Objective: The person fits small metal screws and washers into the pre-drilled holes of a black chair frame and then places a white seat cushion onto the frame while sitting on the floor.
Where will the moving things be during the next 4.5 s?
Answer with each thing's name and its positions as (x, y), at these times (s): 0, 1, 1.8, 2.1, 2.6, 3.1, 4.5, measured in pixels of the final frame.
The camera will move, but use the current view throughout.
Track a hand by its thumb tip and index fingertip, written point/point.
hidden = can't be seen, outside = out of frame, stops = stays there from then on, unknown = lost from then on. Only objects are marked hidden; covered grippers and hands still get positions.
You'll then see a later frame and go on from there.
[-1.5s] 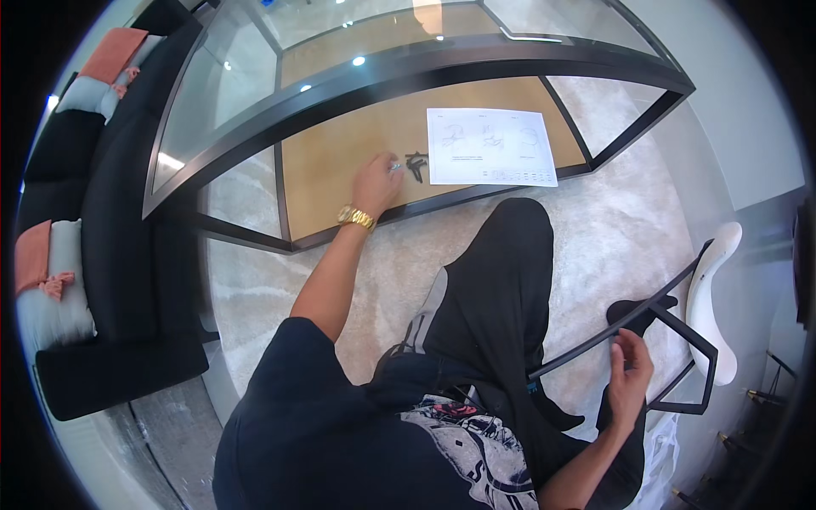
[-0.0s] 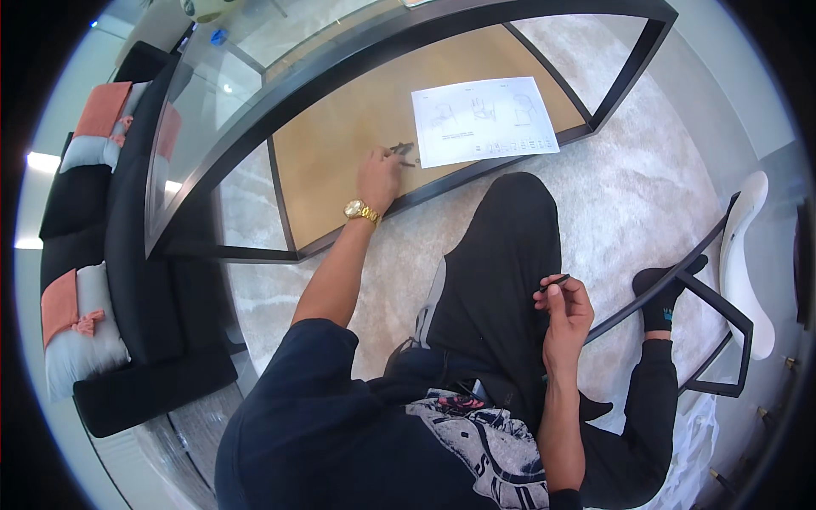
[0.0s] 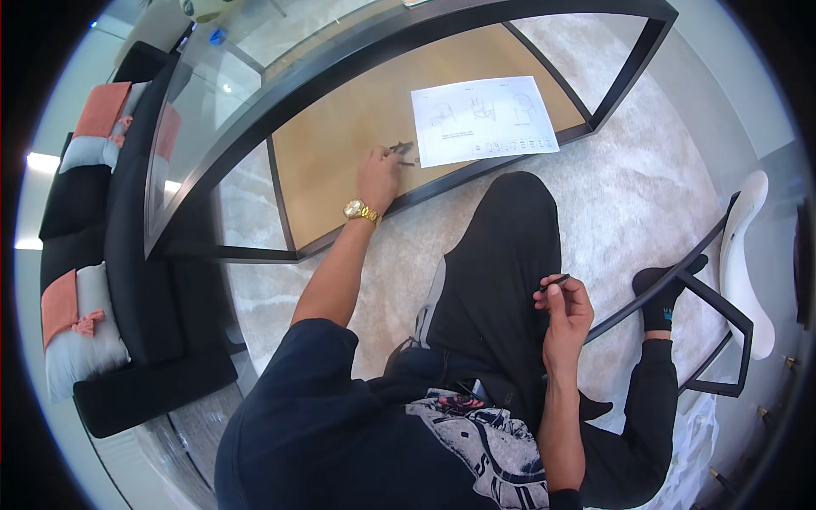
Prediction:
long black screw: (557, 282) (559, 282) (504, 244) (508, 254) (512, 260) (512, 262) (550, 271)
white instruction sheet: (483, 121) (483, 121) (483, 121) (483, 121) (483, 121) (483, 121) (488, 102)
left hand: (397, 165)/(401, 160) (401, 164)/(402, 164) (494, 234)/(500, 225) (497, 245)/(505, 238) (497, 261)/(508, 255) (496, 255)/(502, 249) (504, 157)/(488, 131)
right hand: (555, 285)/(550, 281) (556, 285)/(552, 280) (503, 262)/(502, 250) (509, 265)/(506, 257) (509, 272)/(514, 244) (509, 277)/(515, 252) (550, 276)/(552, 263)

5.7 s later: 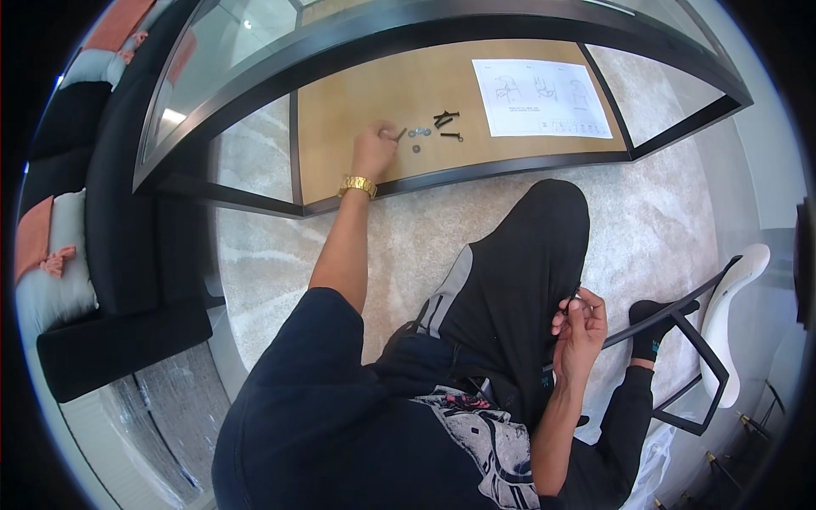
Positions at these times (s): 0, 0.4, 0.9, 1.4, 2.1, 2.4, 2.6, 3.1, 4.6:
long black screw: (576, 292) (569, 288) (557, 280) (565, 275) (563, 275) (569, 275) (574, 280) (580, 283) hidden
left hand: (384, 130)/(391, 129) (387, 130)/(391, 128) (377, 127)/(383, 128) (387, 131)/(392, 131) (386, 131)/(389, 130) (390, 137)/(389, 133) (390, 135)/(390, 134) (406, 123)/(403, 115) (429, 133)/(424, 130)
right hand: (575, 299)/(578, 291) (574, 293)/(576, 279) (573, 283)/(568, 268) (569, 277)/(563, 268) (564, 279)/(561, 266) (569, 279)/(568, 264) (581, 281)/(577, 271) (586, 285)/(581, 278) (572, 280)/(567, 273)

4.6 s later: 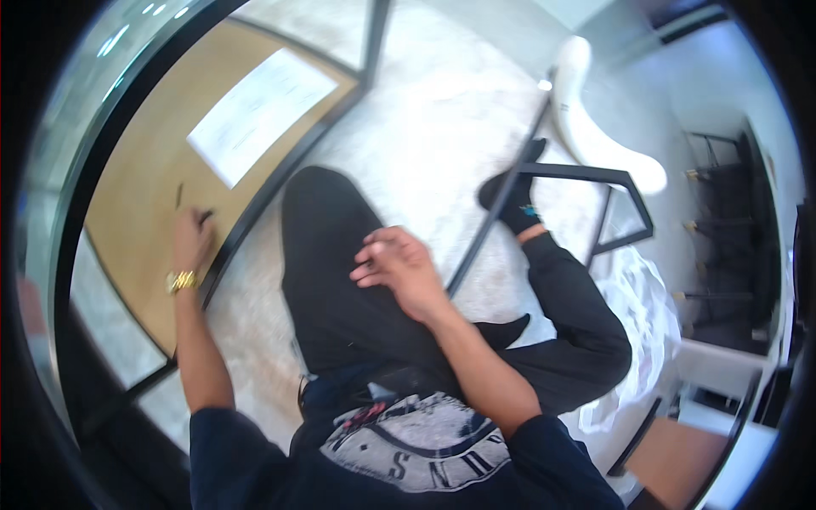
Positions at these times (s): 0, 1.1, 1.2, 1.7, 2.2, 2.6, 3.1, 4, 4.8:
long black screw: hidden hidden hidden hidden (430, 235) (423, 226) (399, 234) (399, 224) (410, 228)
left hand: (205, 220)/(202, 220) (288, 237)/(288, 222) (291, 230)/(291, 217) (296, 296)/(283, 280) (226, 256)/(217, 249) (220, 259)/(213, 254) (383, 229)/(385, 207) (403, 230)/(409, 226) (394, 235)/(392, 216)
right hand: (375, 246)/(368, 242) (408, 240)/(411, 238) (416, 239)/(419, 237) (428, 227)/(427, 225) (433, 228)/(432, 226) (431, 222)/(429, 217) (409, 243)/(405, 222) (416, 233)/(409, 231) (429, 230)/(420, 228)

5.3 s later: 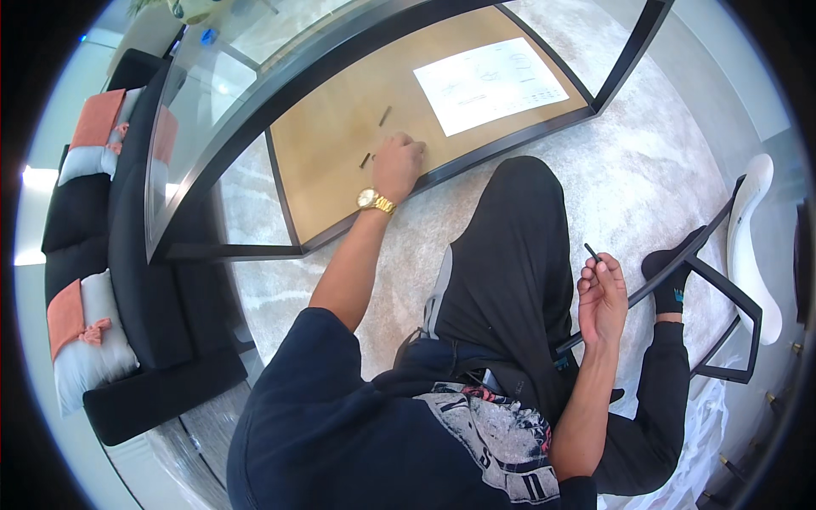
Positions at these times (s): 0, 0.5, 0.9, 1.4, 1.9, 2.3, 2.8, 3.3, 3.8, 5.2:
long black screw: (592, 254) (582, 249) (572, 249) (572, 255) (579, 243) stops
long black screw: (385, 116) (385, 116) (385, 116) (385, 116) (385, 116) (385, 116) (385, 116) (385, 116) hidden (576, 246)
small metal washer: (459, 171) (507, 197) (551, 225) (563, 238) hidden hidden hidden hidden hidden hidden
left hand: (418, 153)/(422, 149) (445, 158)/(445, 155) (546, 226)/(547, 224) (556, 234)/(556, 232) (418, 170)/(416, 168) (402, 177)/(401, 177) (497, 229)/(495, 227) (512, 234)/(511, 226) (389, 114)/(387, 108) (560, 240)/(560, 235)
right hand: (602, 263)/(601, 255) (594, 264)/(597, 255) (579, 266)/(585, 258) (578, 270)/(584, 262) (588, 260)/(593, 253) (595, 246)/(597, 243) (593, 243)/(598, 228) (538, 253)/(536, 249) (557, 247)/(554, 240) (591, 254)/(589, 244)

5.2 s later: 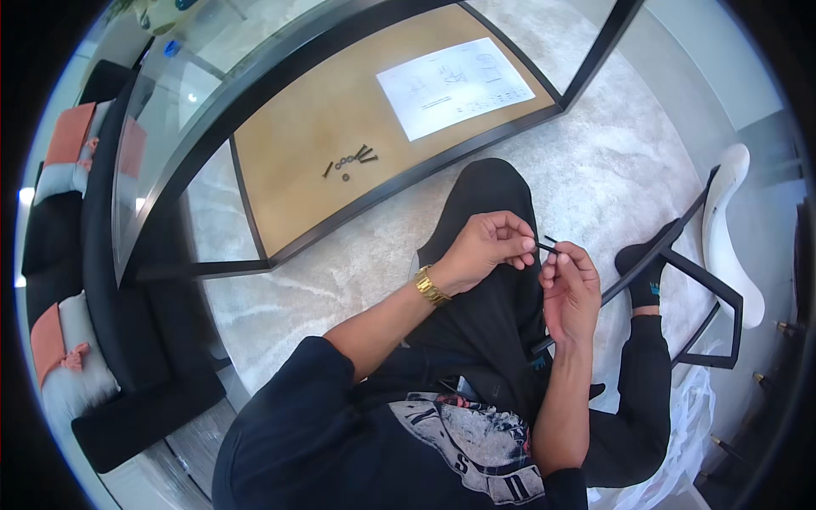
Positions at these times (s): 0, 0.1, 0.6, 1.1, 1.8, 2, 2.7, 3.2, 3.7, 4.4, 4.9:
long black screw: (546, 247) (546, 250) (546, 249) (547, 256) (536, 254) (537, 256) (539, 258) (579, 247) (570, 226) (566, 231) (555, 232)
left hand: (529, 241)/(530, 237) (531, 243)/(530, 241) (534, 245)/(533, 244) (533, 246)/(538, 255) (536, 261)/(547, 255) (530, 260)/(534, 259) (531, 266)/(535, 259) (381, 170)/(374, 162) (313, 176)/(304, 172) stops
right hand: (562, 255)/(560, 245) (563, 255)/(560, 246) (564, 253)/(558, 244) (539, 259)/(539, 247) (547, 260)/(543, 248) (546, 262)/(540, 252) (553, 260)/(549, 251) (589, 244)/(586, 238) (569, 232)/(575, 229) (579, 247)/(578, 239) (560, 239)/(562, 235)

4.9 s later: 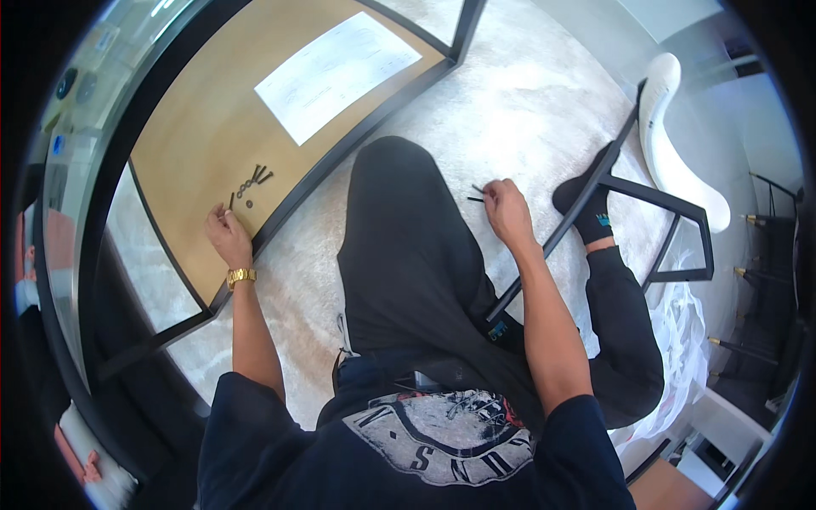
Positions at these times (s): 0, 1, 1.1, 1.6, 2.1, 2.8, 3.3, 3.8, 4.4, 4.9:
long black screw: (477, 199) (301, 161) stops
long black screw: (481, 190) (304, 158) stops
black chair frame with white backrest: (620, 185) (620, 185) (620, 185) (620, 185) (619, 182) (617, 137) (614, 142) (630, 159) (571, 142) (571, 142)
left hand: (226, 211)/(220, 205) (239, 213)/(233, 205) (238, 213)/(233, 206) (229, 213)/(218, 207) (531, 265)/(525, 227) (528, 202)/(517, 192) (524, 192)/(511, 181) (490, 216)/(493, 164) (314, 348)/(264, 334) (328, 363)/(265, 337)
right hand: (488, 196)/(489, 191) (312, 159)/(312, 150) (311, 160)/(312, 145) (573, 247)/(579, 227) (704, 274)/(722, 264) (698, 197)/(706, 198) (680, 205)/(687, 205) (681, 210)/(704, 197) (755, 126)/(752, 114) (142, 17)/(139, 12)

